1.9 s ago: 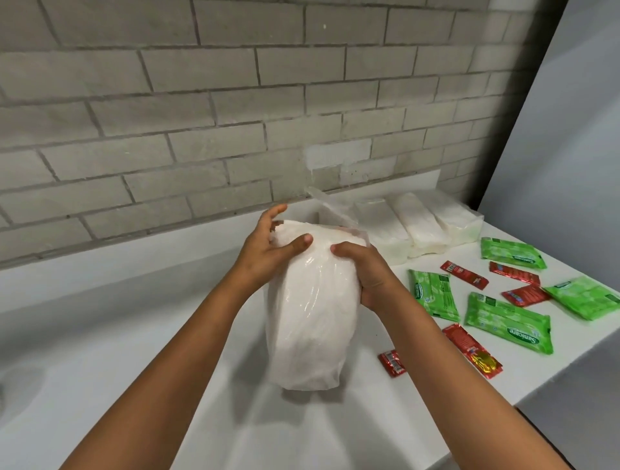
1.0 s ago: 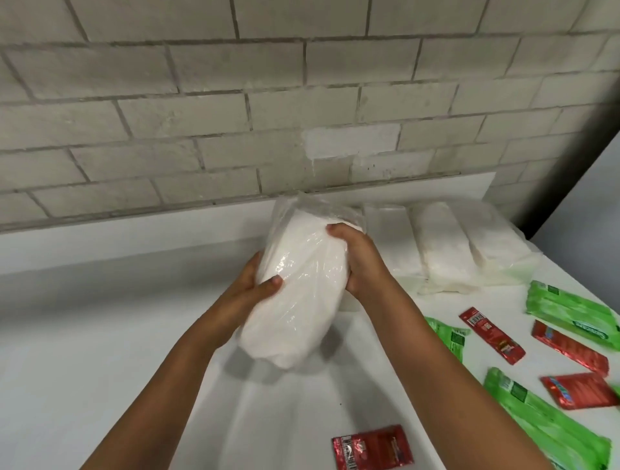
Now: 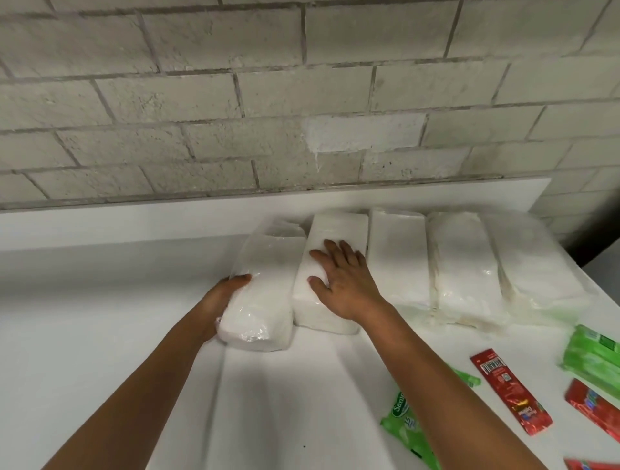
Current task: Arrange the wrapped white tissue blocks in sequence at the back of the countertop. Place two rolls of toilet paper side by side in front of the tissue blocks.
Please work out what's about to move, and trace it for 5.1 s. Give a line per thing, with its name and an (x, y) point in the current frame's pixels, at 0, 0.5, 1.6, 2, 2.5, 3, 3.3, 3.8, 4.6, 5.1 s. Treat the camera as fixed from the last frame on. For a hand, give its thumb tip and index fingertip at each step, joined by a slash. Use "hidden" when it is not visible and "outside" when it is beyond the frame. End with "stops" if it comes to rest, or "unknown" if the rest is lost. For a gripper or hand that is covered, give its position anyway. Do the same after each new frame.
wrapped white tissue block: (263, 288) (272, 287) (276, 269) stops
thick white toilet paper roll: hidden hidden outside outside outside outside outside outside (178, 332) (270, 346)
left hand: (255, 278)/(262, 281) (273, 294)/(251, 273) (221, 306)/(203, 284) (93, 326)/(84, 300) outside outside outside outside (129, 384)/(130, 314) (246, 393)/(231, 338)
right hand: (311, 276)/(312, 247) (311, 275)/(312, 248) (314, 272)/(316, 247) (135, 321)/(136, 299) outside outside outside outside (140, 371)/(169, 312) (238, 389)/(269, 335)

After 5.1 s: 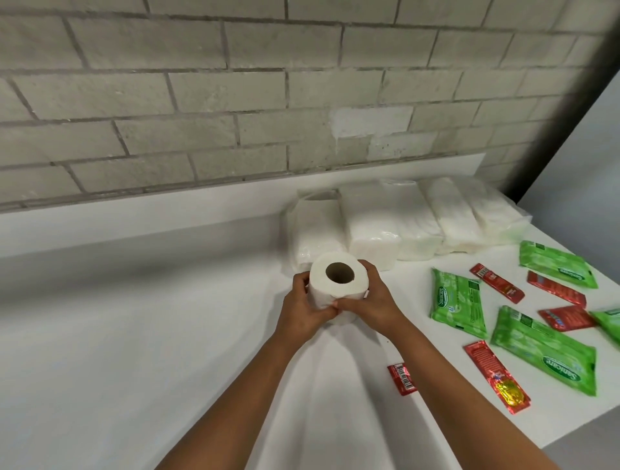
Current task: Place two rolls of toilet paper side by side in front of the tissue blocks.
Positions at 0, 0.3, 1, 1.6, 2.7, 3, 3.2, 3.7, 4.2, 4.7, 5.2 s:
slim white toilet paper roll: outside outside outside outside outside outside outside outside outside (265, 466) (324, 422)
left hand: (344, 309)/(318, 275) (342, 311)/(318, 267) (243, 305)/(243, 288) (107, 423)/(112, 398) outside outside outside outside outside outside/(271, 407) (313, 463)/(331, 363)
right hand: (335, 309)/(348, 266) (332, 308)/(349, 261) (278, 298)/(277, 278) (162, 411)/(153, 402) outside outside outside outside outside outside/(286, 432) outside/(330, 378)

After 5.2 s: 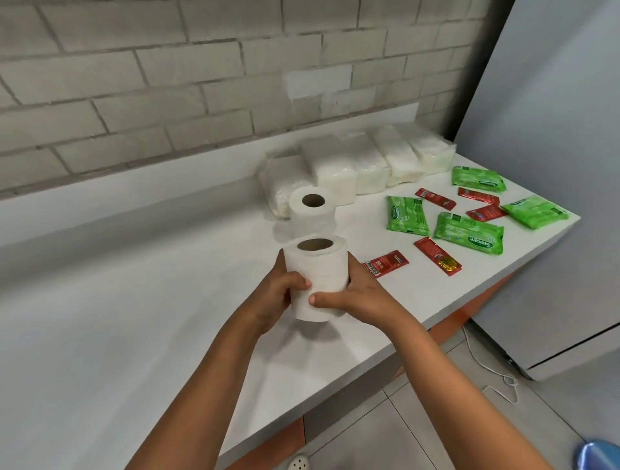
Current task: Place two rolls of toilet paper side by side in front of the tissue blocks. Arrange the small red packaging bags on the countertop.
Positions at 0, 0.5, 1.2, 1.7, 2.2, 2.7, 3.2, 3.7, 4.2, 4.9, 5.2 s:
slim white toilet paper roll: (317, 275) (348, 207) (358, 203) (349, 201) stops
red sachet with barcode: (386, 264) (386, 264) (386, 264) (386, 264) (386, 264) (386, 264) (391, 261) (391, 259) (341, 242) (106, 293) (38, 311)
red sachet with gold patch: (438, 256) (438, 256) (438, 256) (438, 256) (438, 256) (438, 256) (431, 249) (428, 251) (386, 217) (169, 272) (117, 285)
left hand: (312, 284)/(316, 244) (303, 210)/(302, 188) (279, 239)/(262, 230) (276, 239)/(261, 231) (278, 242)/(264, 236) (340, 248)/(334, 240) (390, 266)/(382, 254) (388, 267)/(381, 261) (338, 250)/(334, 245) (104, 300)/(103, 285) (31, 321)/(22, 290)
right hand: (310, 296)/(316, 250) (330, 227)/(352, 196) (346, 222)/(364, 194) (342, 222)/(355, 192) (365, 224)/(379, 208) (412, 248)/(413, 234) (434, 260)/(448, 246) (440, 264)/(438, 259) (387, 226)/(383, 228) (174, 281)/(170, 285) (114, 292)/(112, 270)

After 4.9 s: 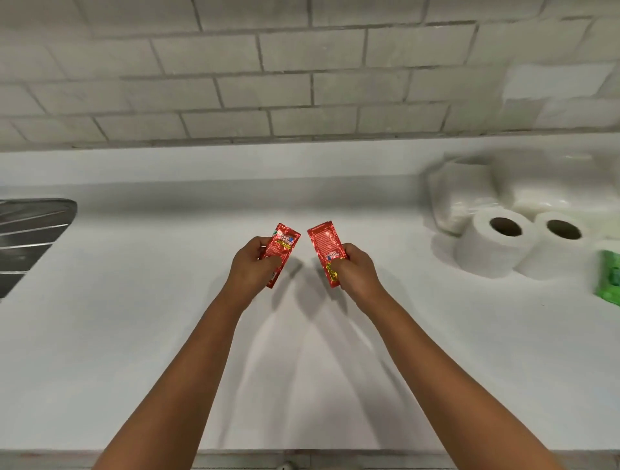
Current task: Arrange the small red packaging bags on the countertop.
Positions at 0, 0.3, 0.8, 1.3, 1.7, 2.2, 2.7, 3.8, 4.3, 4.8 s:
red sachet with barcode: (279, 252) (228, 246) (253, 234) (270, 228) stops
red sachet with gold patch: (329, 252) (285, 246) (300, 234) (310, 228) stops
left hand: (276, 257)/(279, 243) (221, 251)/(223, 224) (248, 241)/(256, 226) (265, 232)/(269, 220) (263, 231)/(261, 216) (363, 223)/(363, 206) (588, 275)/(593, 256) outside outside outside
right hand: (333, 263)/(328, 264) (280, 251)/(283, 231) (297, 241)/(301, 232) (308, 233)/(312, 229) (307, 234)/(310, 225) (386, 224)/(386, 213) outside outside outside outside

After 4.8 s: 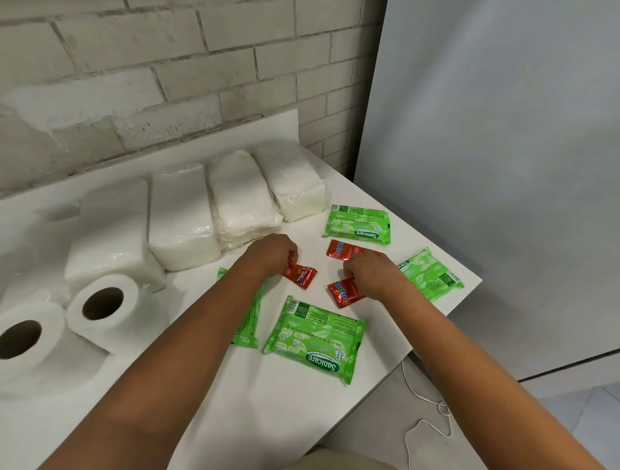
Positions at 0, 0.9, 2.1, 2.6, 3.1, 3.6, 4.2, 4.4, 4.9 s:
red sachet with barcode: (298, 274) (185, 277) outside outside outside outside outside stops
red sachet with blue lettering: (347, 292) (264, 275) outside outside outside outside outside stops
left hand: (283, 268)/(292, 265) (181, 284)/(182, 268) outside outside outside outside outside outside (140, 457)/(151, 431)
right hand: (354, 275)/(348, 271) (276, 283)/(270, 276) outside outside outside outside outside outside (274, 451)/(262, 441)

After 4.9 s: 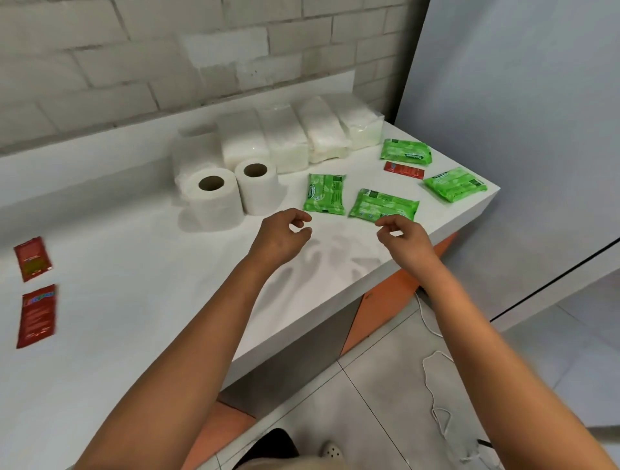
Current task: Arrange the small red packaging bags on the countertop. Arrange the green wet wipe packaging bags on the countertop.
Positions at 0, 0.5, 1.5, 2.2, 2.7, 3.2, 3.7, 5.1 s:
red sachet with blue lettering: (404, 171) (404, 171) (391, 171) (385, 166) (330, 159) (192, 219) (10, 369) outside
left hand: (309, 228)/(311, 219) (315, 211)/(316, 205) (296, 227)/(286, 221) (297, 228)/(287, 222) (293, 225)/(286, 217) (152, 281)/(155, 268) outside (116, 240)/(119, 227)
right hand: (383, 229)/(375, 225) (389, 208)/(382, 203) (401, 176)/(398, 169) (390, 175)/(393, 163) (314, 163)/(312, 153) (188, 228)/(164, 199) (22, 367)/outside (148, 227)/(139, 212)

